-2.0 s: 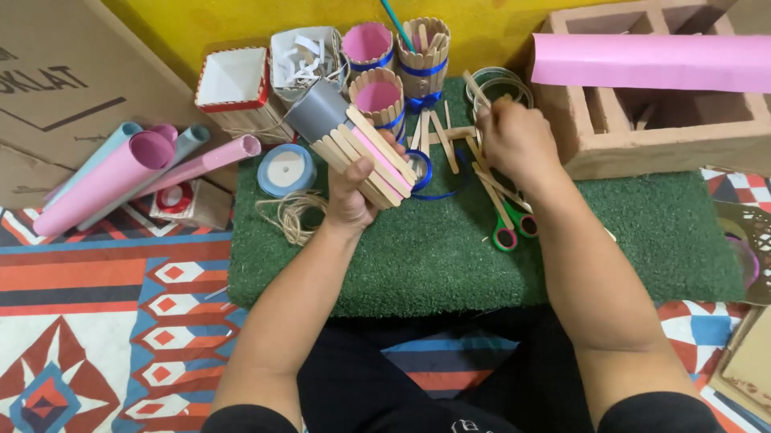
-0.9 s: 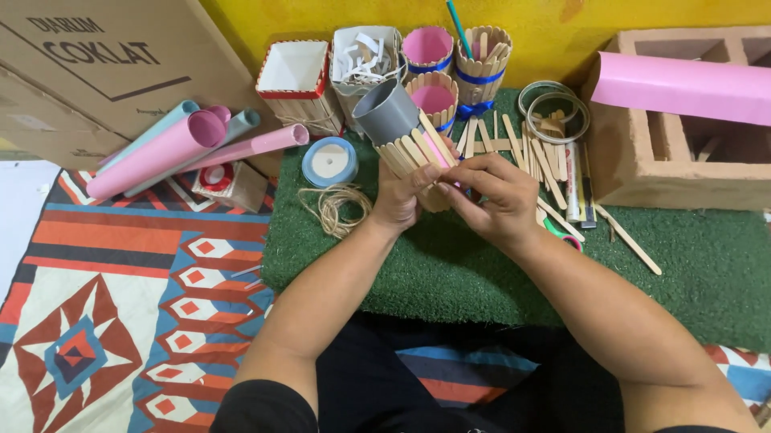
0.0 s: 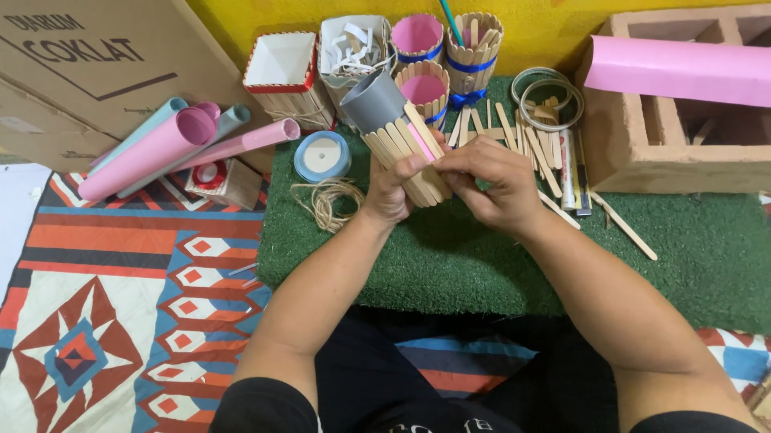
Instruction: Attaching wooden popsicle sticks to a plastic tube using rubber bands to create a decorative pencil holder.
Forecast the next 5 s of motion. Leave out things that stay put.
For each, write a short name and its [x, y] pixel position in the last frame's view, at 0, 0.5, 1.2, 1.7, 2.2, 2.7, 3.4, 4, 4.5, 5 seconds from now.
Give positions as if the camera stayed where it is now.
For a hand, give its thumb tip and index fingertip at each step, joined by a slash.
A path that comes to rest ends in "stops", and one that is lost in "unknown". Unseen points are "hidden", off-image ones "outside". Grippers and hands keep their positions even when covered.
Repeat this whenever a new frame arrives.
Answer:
gray tube covered with popsicle sticks: [395, 136] [394, 136] [393, 139] [394, 139] [400, 141] [403, 143] [420, 148] [423, 152] [398, 142] [381, 136]
left hand: [425, 158]/[423, 132] [416, 159]/[420, 118] [411, 160]/[415, 117] [420, 166]/[422, 124] [424, 168]/[426, 125] [430, 169]/[431, 138] [456, 196]/[452, 144] [457, 226]/[444, 113] [432, 178]/[427, 117] [407, 166]/[404, 115]
right hand: [445, 166]/[437, 169] [442, 196]/[438, 173] [433, 195]/[433, 181] [440, 183]/[436, 171] [431, 184]/[433, 172] [433, 180]/[439, 177] [416, 220]/[444, 129] [421, 218]/[447, 187] [449, 219]/[452, 138] [499, 143]/[501, 144]

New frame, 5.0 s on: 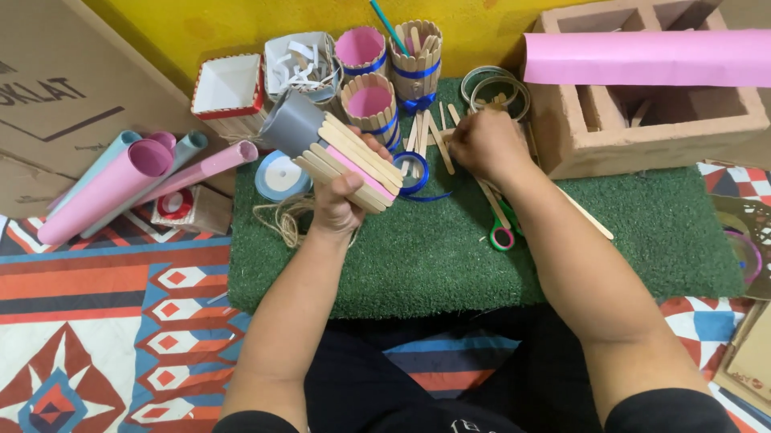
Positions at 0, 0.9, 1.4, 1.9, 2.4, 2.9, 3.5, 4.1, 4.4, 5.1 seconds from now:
gray tube covered with popsicle sticks: [333, 152] [335, 153] [336, 150] [336, 152] [335, 153] [337, 152] [337, 150] [337, 150] [343, 155] [348, 155]
wooden popsicle stick: hidden hidden hidden hidden [439, 133] [448, 122] [504, 71] [496, 75] [440, 124] [379, 169]
wooden popsicle stick: [441, 146] [448, 131] [438, 137] [427, 143] [416, 150] stops
left hand: [360, 178]/[353, 128] [364, 182]/[358, 130] [367, 181]/[359, 129] [367, 184]/[361, 129] [367, 183]/[360, 130] [369, 184]/[362, 131] [363, 181]/[363, 131] [363, 179]/[363, 129] [375, 185]/[368, 132] [389, 187]/[374, 136]
right hand: [456, 143]/[458, 144] [452, 144]/[456, 146] [430, 153]/[441, 151] [416, 169]/[430, 168] [445, 148]/[445, 149] [450, 136]/[453, 138] [504, 83]/[498, 82] [497, 81]/[494, 82] [442, 142]/[445, 124] [394, 183]/[392, 178]

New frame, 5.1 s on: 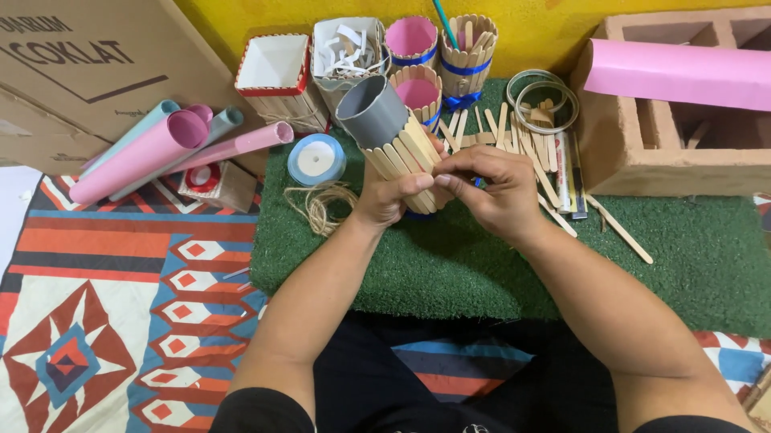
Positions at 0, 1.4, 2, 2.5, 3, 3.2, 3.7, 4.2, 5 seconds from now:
wooden popsicle stick: [424, 161] [453, 178] [468, 155] [456, 140] [457, 132] [469, 138] [451, 195] [454, 142] [418, 158]
left hand: [431, 182]/[421, 126] [439, 182]/[424, 155] [442, 184]/[432, 139] [424, 172]/[421, 124] [419, 171]/[418, 123] [408, 175]/[416, 122] [406, 171]/[412, 122] [407, 170]/[407, 121] [431, 174]/[422, 124]
right hand: [438, 178]/[436, 172] [432, 177]/[427, 167] [453, 164]/[439, 154] [463, 158]/[449, 159] [465, 156]/[464, 147] [459, 170]/[461, 157] [429, 184]/[430, 173] [457, 163]/[442, 147] [429, 175]/[432, 168]

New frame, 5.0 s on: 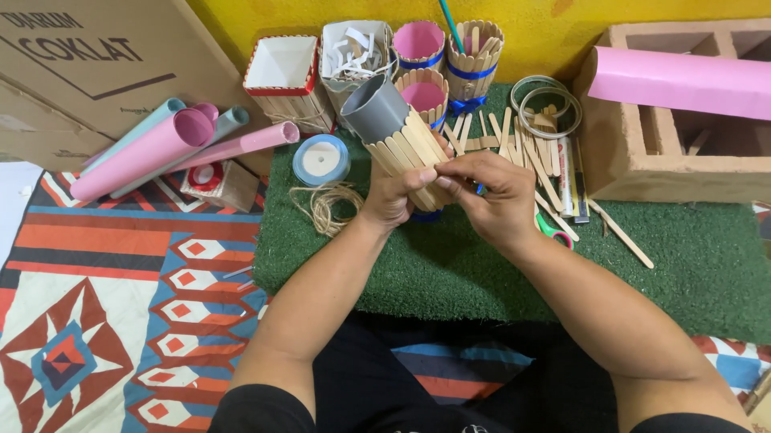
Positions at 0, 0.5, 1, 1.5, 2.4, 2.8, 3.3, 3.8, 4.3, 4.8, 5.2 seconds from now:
left hand: [436, 175]/[428, 126] [432, 172]/[428, 128] [433, 174]/[430, 130] [435, 168]/[433, 134] [436, 167]/[433, 143] [434, 158]/[429, 136] [434, 156]/[431, 134] [433, 166]/[429, 138] [422, 175]/[429, 133] [420, 182]/[434, 135] [413, 188]/[437, 136]
right hand: [434, 177]/[437, 169] [441, 175]/[437, 164] [440, 176]/[439, 163] [438, 180]/[440, 169] [435, 181]/[439, 174] [427, 190]/[436, 168] [432, 185]/[439, 172] [446, 196]/[440, 181] [441, 211]/[434, 184] [435, 218]/[431, 187] [433, 226]/[433, 182]

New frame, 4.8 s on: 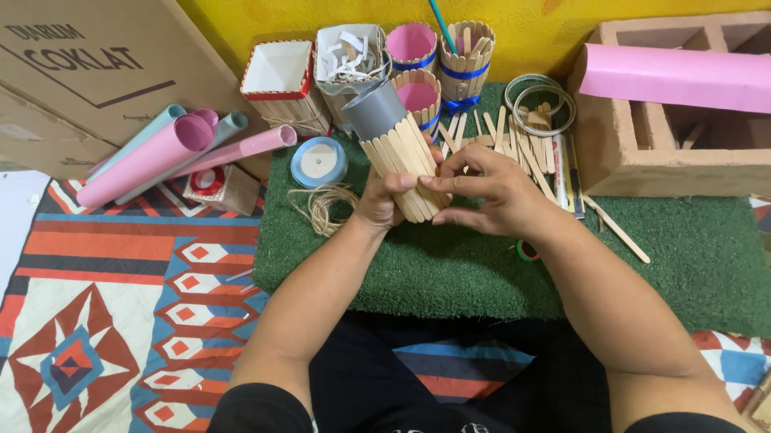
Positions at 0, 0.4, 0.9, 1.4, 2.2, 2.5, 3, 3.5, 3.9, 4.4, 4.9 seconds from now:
wooden popsicle stick: [417, 166] [418, 167] [418, 167] [419, 160] [455, 169] [429, 193] [417, 194] [462, 170] [485, 164] [498, 121] [489, 123]
wooden popsicle stick: [448, 140] [448, 140] [448, 140] [448, 140] [448, 140] [448, 140] [448, 140] [448, 140] [448, 140] [448, 140] [466, 122]
left hand: [414, 180]/[428, 134] [407, 187]/[431, 135] [403, 185]/[432, 136] [422, 171]/[420, 125] [440, 174]/[424, 141] [443, 172]/[428, 157] [443, 165]/[425, 160] [432, 170]/[423, 141] [405, 169]/[409, 126] [409, 168]/[411, 123] [409, 164]/[409, 121]
right hand: [430, 216]/[426, 186] [428, 224]/[427, 180] [430, 214]/[427, 182] [437, 192]/[440, 179] [447, 176]/[446, 162] [448, 179]/[444, 169] [448, 187]/[448, 176] [457, 174]/[451, 180] [467, 163]/[459, 174] [503, 137]/[515, 133] [487, 149]/[483, 154]

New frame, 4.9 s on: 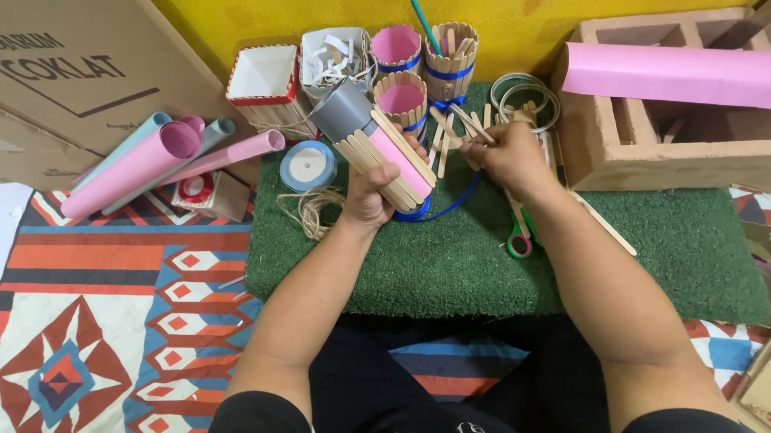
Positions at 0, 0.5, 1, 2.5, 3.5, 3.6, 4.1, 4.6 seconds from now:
wooden popsicle stick: [473, 125] [489, 112] [459, 150] [442, 174] [436, 178] [434, 179] [433, 184] [432, 200]
wooden popsicle stick: [446, 125] [449, 114] [381, 159] [384, 155] [378, 159] stops
left hand: [395, 167]/[395, 125] [397, 170]/[397, 125] [406, 169]/[395, 128] [411, 171]/[404, 128] [405, 169]/[397, 128] stops
right hand: [473, 151]/[469, 155] [465, 142]/[470, 142] [427, 180]/[433, 171] [420, 176]/[417, 172] [419, 179]/[415, 177] [418, 180]/[414, 177] [418, 181]/[414, 175] [415, 184]/[413, 181]

